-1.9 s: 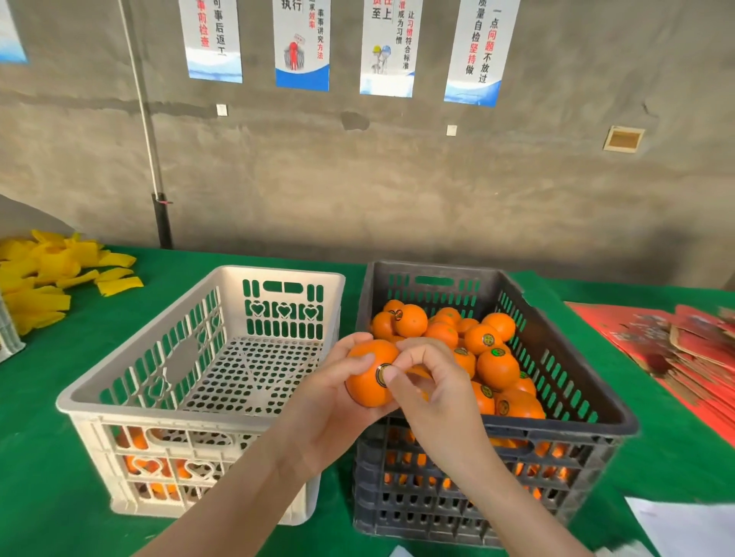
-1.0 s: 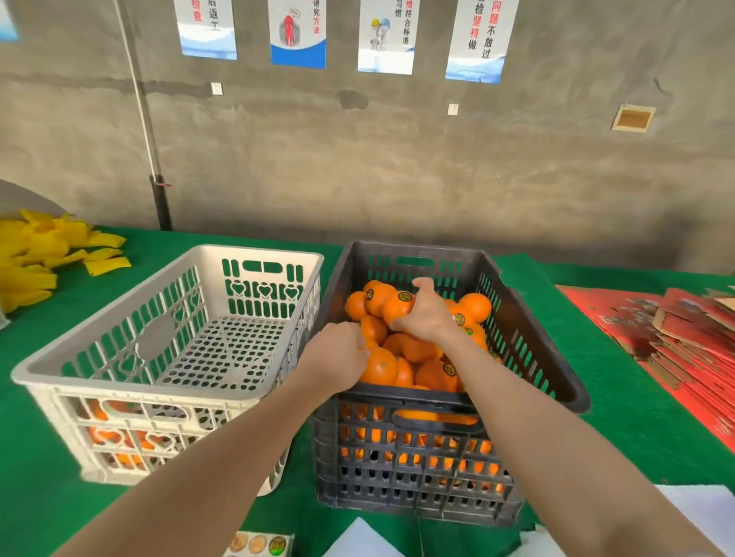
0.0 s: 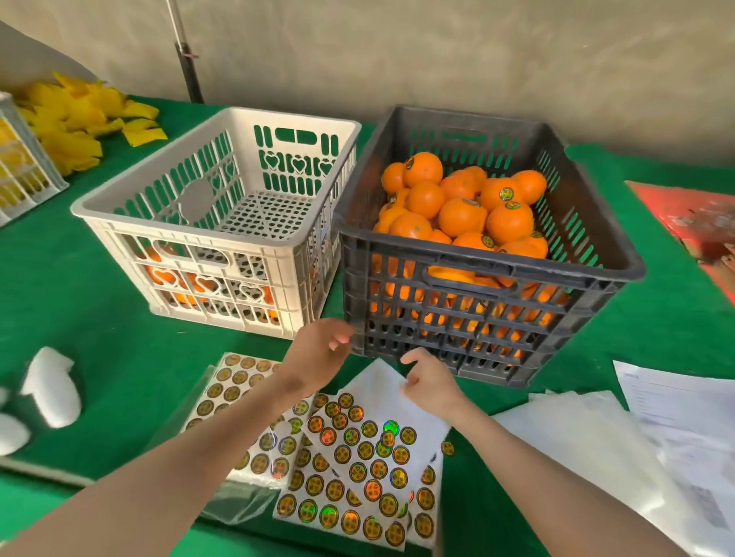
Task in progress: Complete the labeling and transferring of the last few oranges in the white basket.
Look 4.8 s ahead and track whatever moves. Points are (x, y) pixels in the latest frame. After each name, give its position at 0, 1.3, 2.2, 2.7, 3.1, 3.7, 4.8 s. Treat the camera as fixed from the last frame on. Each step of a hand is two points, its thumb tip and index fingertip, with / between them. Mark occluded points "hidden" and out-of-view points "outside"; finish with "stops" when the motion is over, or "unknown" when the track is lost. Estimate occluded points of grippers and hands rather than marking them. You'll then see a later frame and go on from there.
orange: hidden hidden (279, 293) (274, 287) (228, 145) (318, 175) (412, 201)
round holographic sticker: hidden (371, 367) (256, 148) (270, 158) (286, 135) (327, 168) (427, 193)
left hand: (344, 341)/(353, 329) (353, 371)/(363, 375) (279, 267)/(284, 271) (274, 289)/(282, 282) (224, 148)/(242, 130) (315, 146)/(336, 129) (387, 132)/(414, 151)
right hand: (403, 383)/(402, 359) (377, 366)/(382, 375) (277, 197)/(243, 147) (273, 168)/(274, 161) (291, 137)/(285, 144) (332, 165)/(333, 170) (385, 222)/(417, 145)

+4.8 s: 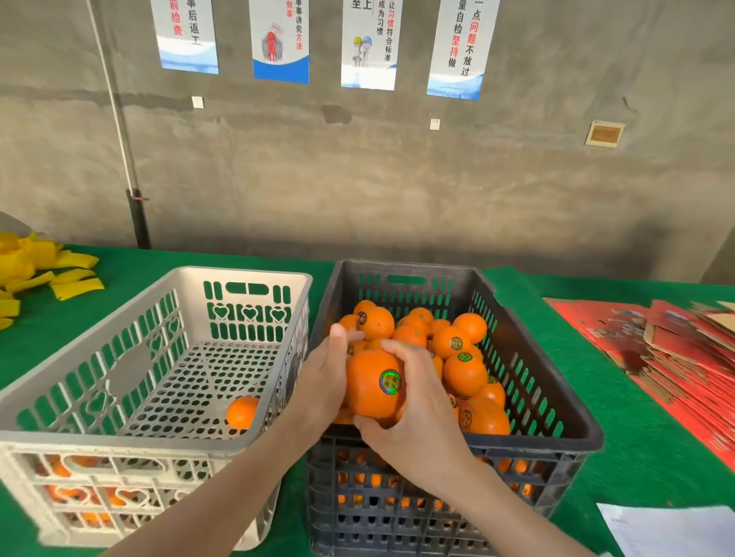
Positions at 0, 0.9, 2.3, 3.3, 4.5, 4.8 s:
orange: (374, 382) (492, 346) stops
orange: (242, 412) (242, 412) (242, 412) (240, 411) (258, 336) (294, 354)
round holographic sticker: hidden hidden hidden (231, 313) (263, 339) (302, 352)
left hand: (345, 323)/(371, 333) (382, 383)/(377, 374) outside (240, 399)/(244, 376) (251, 337)/(270, 315) (291, 346)/(315, 331)
right hand: (352, 418)/(376, 342) (383, 462)/(379, 466) outside (253, 339)/(227, 311) (262, 331)/(262, 334) (284, 354)/(306, 302)

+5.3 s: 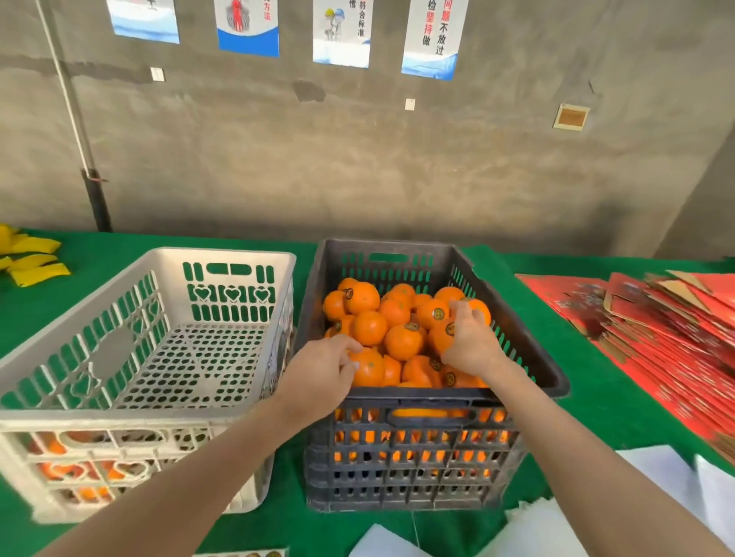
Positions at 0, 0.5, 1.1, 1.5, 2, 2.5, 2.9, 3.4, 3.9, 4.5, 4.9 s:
orange: (60, 454) (60, 454) (60, 454) (60, 454) (60, 454) (60, 454) (60, 454) (73, 459) (155, 328) (255, 324) (293, 336)
partly used sticker sheet: (385, 544) (385, 544) outside outside outside (419, 511) stops
round holographic sticker: hidden hidden hidden hidden hidden (254, 436) (135, 318) (163, 333) (196, 317) (271, 332) (303, 341)
left hand: (355, 354)/(361, 341) (353, 361)/(355, 348) (304, 483)/(316, 457) (369, 541)/(373, 513) (377, 545)/(376, 498) (244, 411)/(256, 408) (90, 386)/(109, 374) (99, 416)/(98, 410) (152, 343)/(166, 308) (256, 320)/(262, 294) (290, 323)/(300, 305)
right hand: (444, 356)/(453, 305) (360, 524)/(369, 512) (365, 541)/(353, 536) (383, 511)/(376, 498) (390, 494)/(383, 503) (270, 437)/(257, 432) (166, 363)/(129, 316) (171, 366)/(155, 332) (203, 317)/(193, 313) (273, 324)/(264, 328) (306, 336)/(305, 336)

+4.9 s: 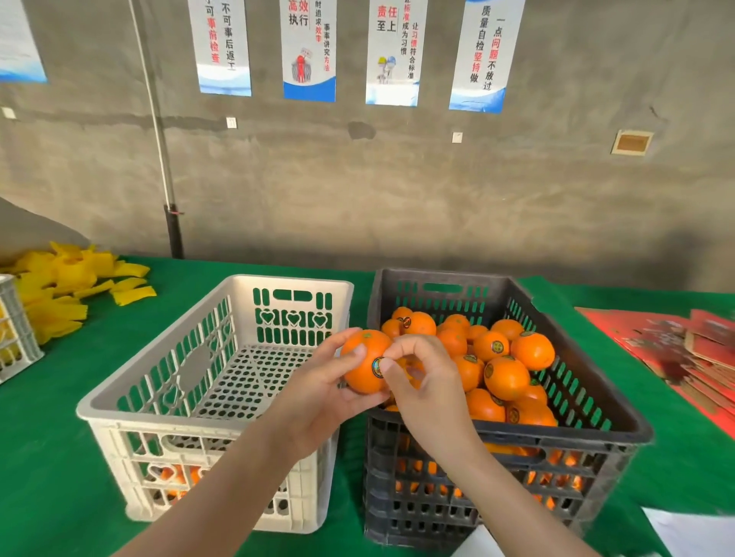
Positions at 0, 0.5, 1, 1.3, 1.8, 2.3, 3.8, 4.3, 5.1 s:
orange: (367, 361) (424, 353) (467, 316) (471, 319) (478, 323) stops
orange: (178, 479) (178, 479) (178, 479) (178, 479) (178, 479) (178, 479) (178, 479) (176, 472) (231, 346)
partly used sticker sheet: (479, 544) (479, 544) (479, 544) (479, 544) outside outside hidden hidden hidden
round holographic sticker: (378, 366) (437, 340) hidden hidden hidden hidden hidden hidden hidden
round holographic sticker: hidden hidden hidden hidden hidden hidden (252, 336) (266, 336) (275, 317)
left hand: (367, 349)/(372, 332) (399, 326)/(413, 332) (427, 382)/(411, 381) (430, 373)/(413, 383) (433, 459)/(434, 441) outside (197, 381)/(206, 374) (197, 438)/(200, 437) (232, 365)/(240, 337)
right hand: (380, 361)/(381, 361) (408, 378)/(439, 322) (464, 322)/(480, 298) (463, 329)/(458, 326) outside/(426, 551) outside (252, 381)/(254, 331) (288, 393)/(267, 333) (280, 359)/(271, 309)

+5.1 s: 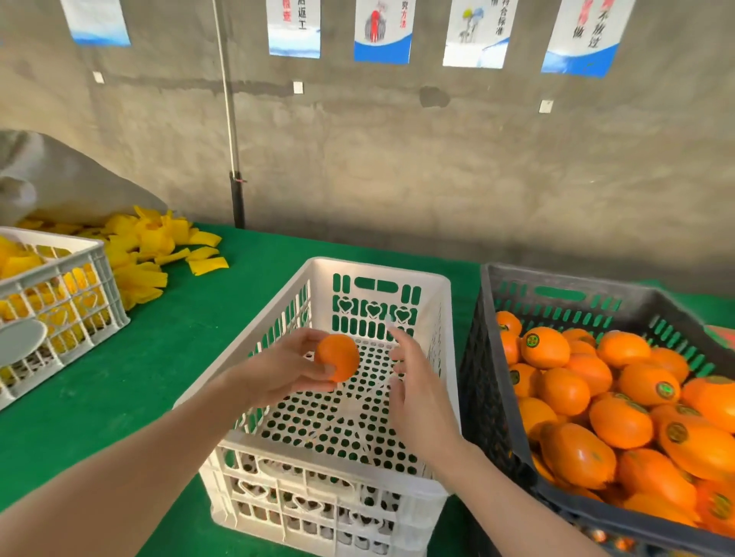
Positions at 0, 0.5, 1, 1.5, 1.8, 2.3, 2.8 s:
orange: (336, 357) (496, 390) (658, 509) outside outside outside (652, 346)
round holographic sticker: (389, 326) (494, 362) (734, 443) outside (696, 556) outside (634, 329)
left hand: (333, 377)/(339, 341) (505, 419)/(474, 348) (647, 487)/(612, 427) (678, 513)/(658, 465) (686, 527)/(651, 457) (692, 481)/(729, 464) (593, 414)/(581, 391)
right hand: (392, 378)/(387, 318) (484, 401)/(546, 314) (717, 506)/outside (699, 550)/outside (684, 545)/outside outside/(727, 477) (625, 357)/(654, 314)

